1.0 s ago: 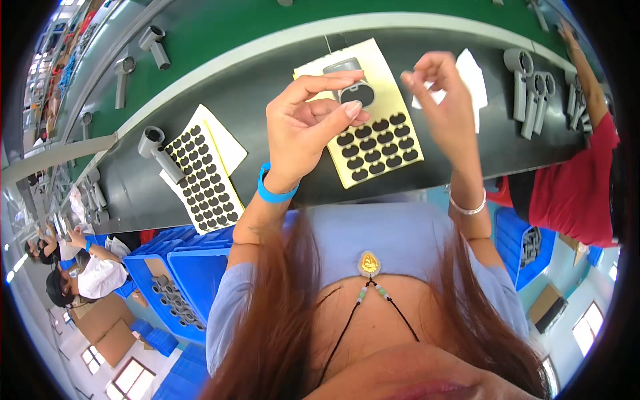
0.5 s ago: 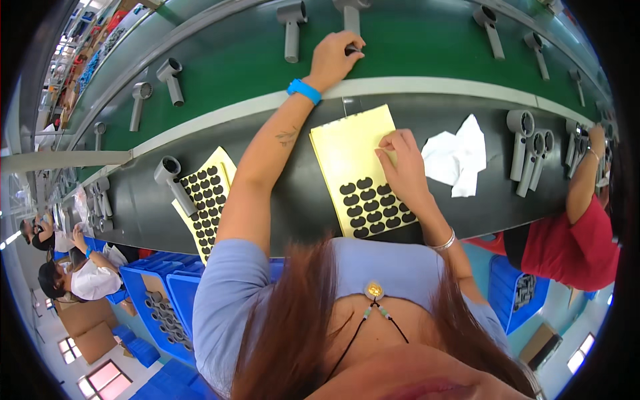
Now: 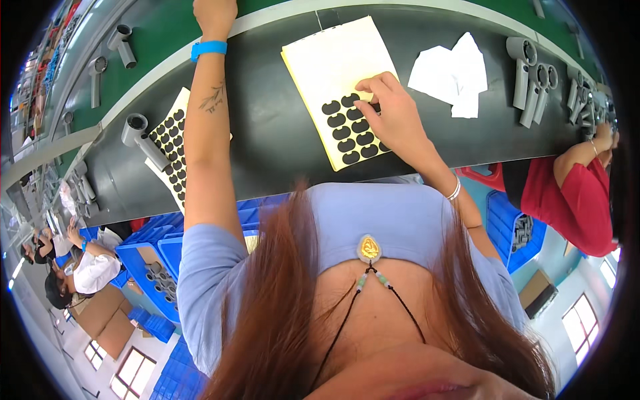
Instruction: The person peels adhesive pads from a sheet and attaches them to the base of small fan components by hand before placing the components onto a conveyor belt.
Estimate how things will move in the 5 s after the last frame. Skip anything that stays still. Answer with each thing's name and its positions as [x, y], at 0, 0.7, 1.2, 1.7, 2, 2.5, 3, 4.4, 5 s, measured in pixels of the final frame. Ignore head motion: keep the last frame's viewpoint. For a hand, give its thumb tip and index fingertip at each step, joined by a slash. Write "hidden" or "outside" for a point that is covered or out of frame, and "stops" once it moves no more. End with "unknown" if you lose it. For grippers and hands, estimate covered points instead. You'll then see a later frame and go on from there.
gray plastic fan housing: outside [315, 65] [337, 76] [340, 78] [340, 79] [342, 78] [343, 80] [348, 85] outside
black oval adhesive pad: [350, 100] [354, 86] [375, 103] [369, 108] [369, 109] [373, 110] [374, 111] [380, 120] [326, 12]
left hand: outside [323, 78]/[299, 34] [356, 111]/[350, 74] [359, 118]/[361, 77] [359, 117]/[361, 78] [359, 116]/[362, 78] [361, 116]/[365, 80] [367, 122]/[371, 90] [343, 16]/outside
right hand: [362, 101]/[362, 92] [368, 81]/[370, 77] [395, 97]/[416, 59] [388, 102]/[405, 68] [387, 103]/[405, 72] [390, 103]/[410, 74] [390, 106]/[409, 75] [396, 107]/[414, 74] [368, 78]/[378, 63]

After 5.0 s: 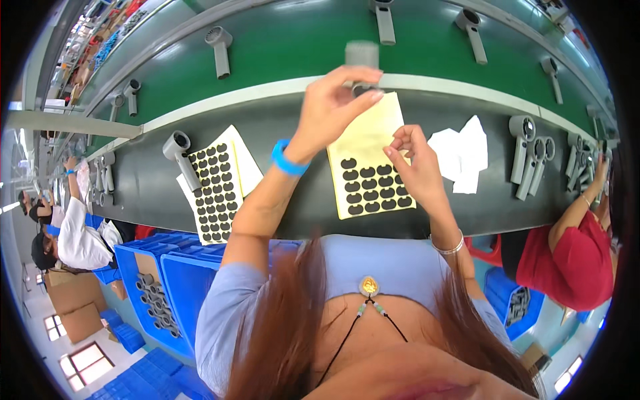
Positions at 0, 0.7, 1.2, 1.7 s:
gray plastic fan housing: [362, 66] [368, 8] stops
gray plastic fan housing: [384, 19] [332, 16] [346, 76] [324, 124]
left hand: [375, 95]/[375, 77] [374, 33]/[360, 32] [354, 82]/[349, 54] [346, 128]/[334, 102]
right hand: [386, 149]/[397, 137] [386, 142]/[391, 135] [385, 148]/[390, 137] [366, 165]/[368, 157]

